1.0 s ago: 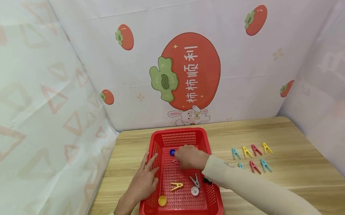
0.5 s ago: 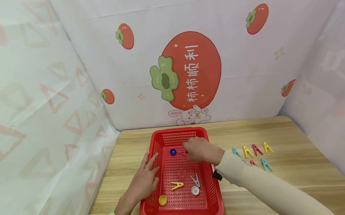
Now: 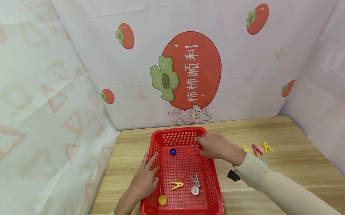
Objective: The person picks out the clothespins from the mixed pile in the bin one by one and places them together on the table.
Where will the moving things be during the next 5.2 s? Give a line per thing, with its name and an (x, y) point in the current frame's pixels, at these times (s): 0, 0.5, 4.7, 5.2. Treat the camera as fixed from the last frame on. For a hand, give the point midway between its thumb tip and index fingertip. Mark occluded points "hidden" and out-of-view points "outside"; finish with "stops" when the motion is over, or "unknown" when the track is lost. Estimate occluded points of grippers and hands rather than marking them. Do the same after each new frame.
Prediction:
red clothespin: (196, 149) (214, 145) hidden (276, 162)
right hand: (201, 152) (217, 150) unknown

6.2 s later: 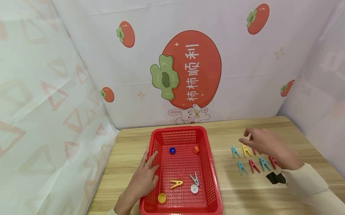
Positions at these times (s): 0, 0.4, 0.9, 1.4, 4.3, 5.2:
right hand: (245, 141) (228, 140) (210, 140) (194, 147) unknown

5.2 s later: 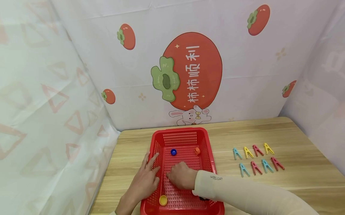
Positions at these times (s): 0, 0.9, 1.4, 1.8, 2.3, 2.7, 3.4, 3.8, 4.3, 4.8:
yellow clothespin: hidden hidden hidden (185, 153) (201, 146) (217, 154) (233, 159) (241, 168) (250, 179) (251, 186)
right hand: (174, 181) (173, 181) (176, 173) (184, 164) (200, 158) (214, 157) (232, 162) (239, 172) (248, 184) (250, 190)

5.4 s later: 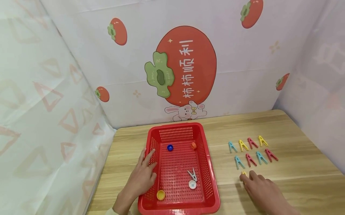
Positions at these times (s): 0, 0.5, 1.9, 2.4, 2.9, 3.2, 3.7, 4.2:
yellow clothespin: (244, 176) (244, 176) (244, 183) (244, 183) (244, 183) hidden hidden hidden
right hand: (244, 186) (244, 190) (242, 176) (225, 163) (204, 156) (195, 155) (181, 162) (184, 174)

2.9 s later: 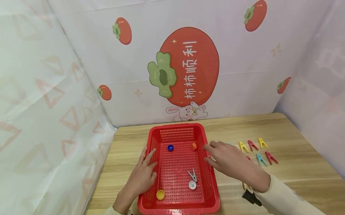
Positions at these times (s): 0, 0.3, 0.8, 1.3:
right hand: (205, 157) (195, 156) (182, 162) (184, 174)

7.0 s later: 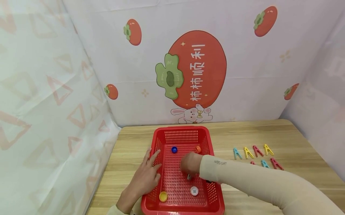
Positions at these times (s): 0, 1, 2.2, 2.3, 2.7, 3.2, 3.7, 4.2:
gray clothespin: (190, 176) (196, 158) (220, 150) (224, 150) (238, 153) (252, 160) (258, 167) (263, 176)
right hand: (192, 177) (199, 159) (224, 154) (227, 154) (241, 159) (255, 165) (259, 170) (265, 181)

